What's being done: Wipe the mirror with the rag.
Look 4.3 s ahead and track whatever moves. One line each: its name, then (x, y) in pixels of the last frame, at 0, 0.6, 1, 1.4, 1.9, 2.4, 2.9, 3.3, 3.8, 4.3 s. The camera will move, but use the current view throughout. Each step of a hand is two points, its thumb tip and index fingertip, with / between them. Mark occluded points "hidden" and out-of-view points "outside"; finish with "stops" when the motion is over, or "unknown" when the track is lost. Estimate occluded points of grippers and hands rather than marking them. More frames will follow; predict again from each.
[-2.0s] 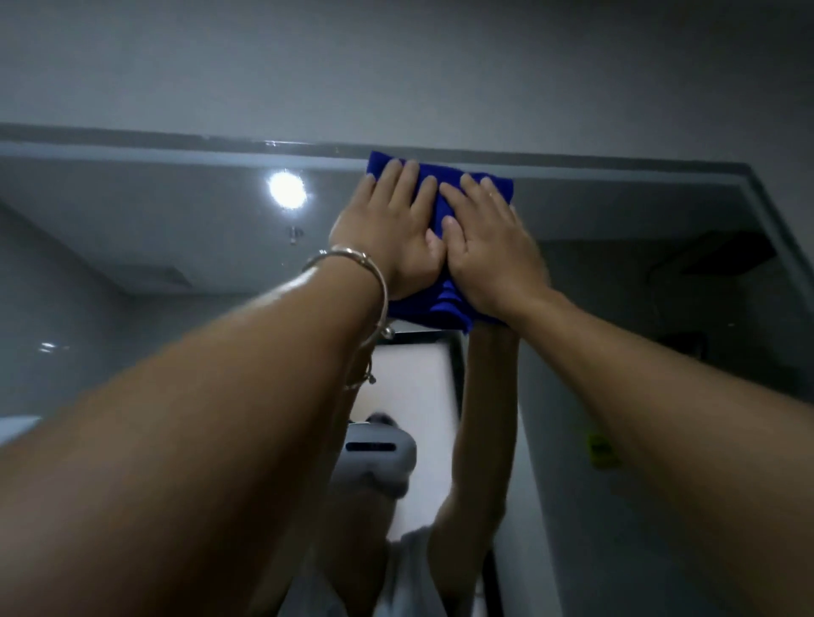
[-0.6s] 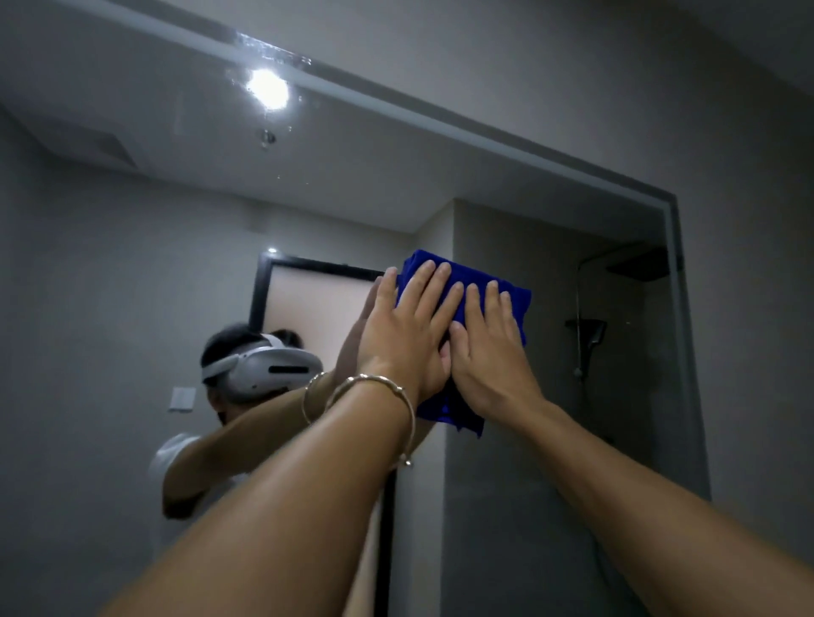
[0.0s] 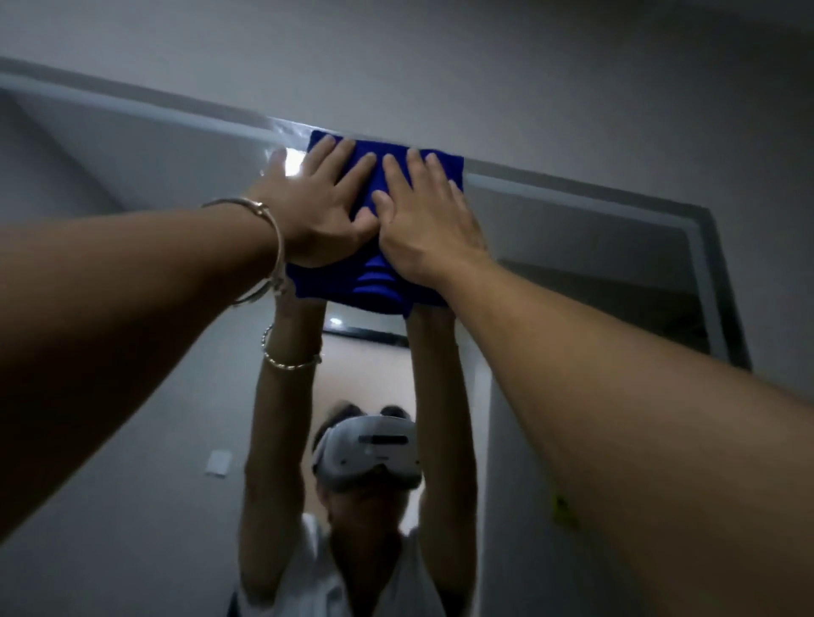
blue rag: (376, 223) (585, 278) (595, 381) (605, 346) (653, 248) (719, 419) outside outside (573, 380) (338, 279)
left hand: (373, 203)/(364, 145) (590, 263)/(586, 206) (603, 366)/(599, 298) (624, 338)/(617, 266) (664, 240)/(660, 187) (757, 423)/(737, 349) outside outside (573, 373)/(579, 295) (315, 262)/(332, 194)
right hand: (380, 188)/(393, 147) (591, 247)/(607, 210) (603, 354)/(621, 304) (617, 327)/(631, 281) (679, 228)/(681, 192) (741, 407)/(744, 356) outside outside (574, 355)/(589, 301) (337, 251)/(363, 202)

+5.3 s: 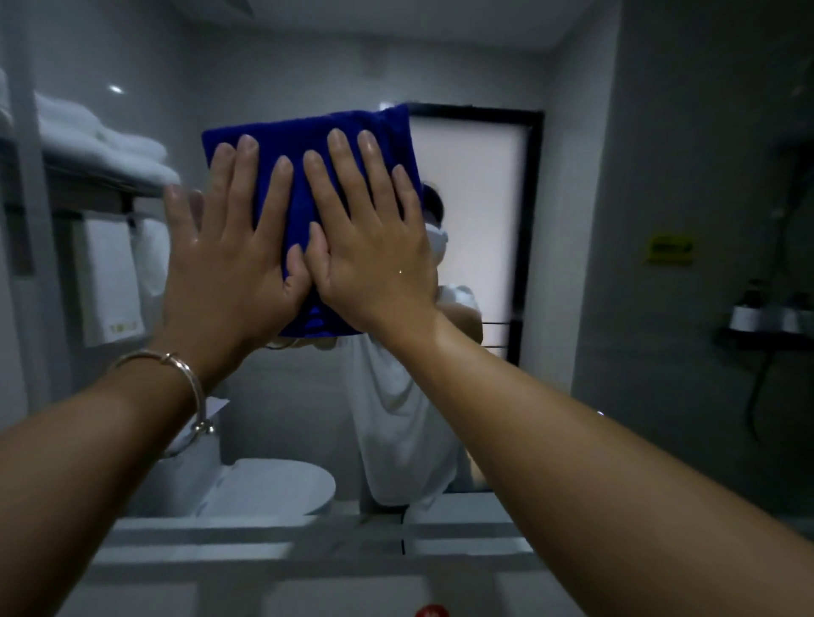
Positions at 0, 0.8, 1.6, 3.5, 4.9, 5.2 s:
blue rag: (314, 225) (615, 119) outside (593, 172) (187, 512) (274, 529)
left hand: (295, 242)/(276, 159) (618, 128)/(597, 33) outside (554, 196)/(561, 116) (186, 562)/(126, 523) (270, 575)/(221, 534)
right hand: (317, 227)/(322, 159) (636, 108)/(635, 42) outside (583, 172)/(615, 106) (185, 545)/(156, 488) (282, 551)/(254, 504)

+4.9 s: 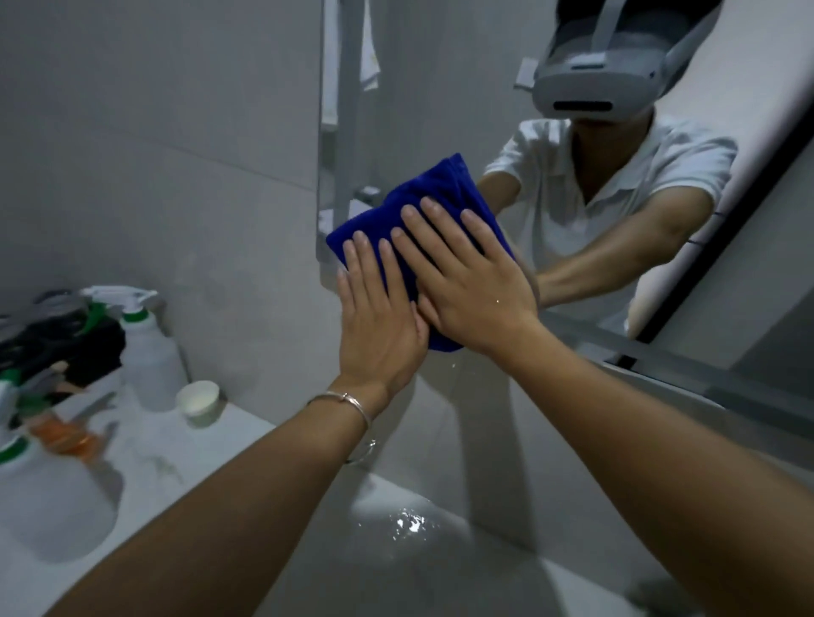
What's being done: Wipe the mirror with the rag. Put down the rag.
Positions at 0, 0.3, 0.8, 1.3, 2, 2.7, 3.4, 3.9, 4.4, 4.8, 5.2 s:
blue rag: (424, 252) (496, 295) (805, 399) outside outside outside hidden outside outside outside outside
left hand: (411, 295)/(377, 242) (478, 332)/(449, 281) (760, 429)/(760, 368) outside outside unknown
right hand: (421, 277)/(405, 219) (503, 314)/(488, 264) outside outside outside unknown

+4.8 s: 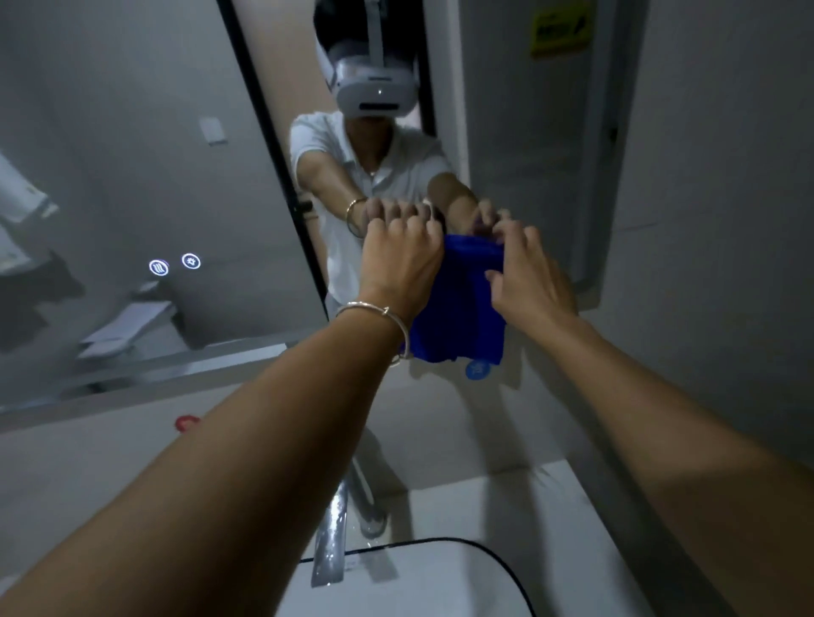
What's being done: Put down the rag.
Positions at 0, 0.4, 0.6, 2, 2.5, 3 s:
blue rag: (455, 299) (369, 343) (183, 380) outside outside outside
left hand: (419, 248)/(422, 215) (290, 297)/(288, 274) (73, 326)/(73, 305) outside outside outside
right hand: (489, 267)/(492, 235) (381, 271)/(385, 269) (200, 286)/(199, 279) outside outside outside

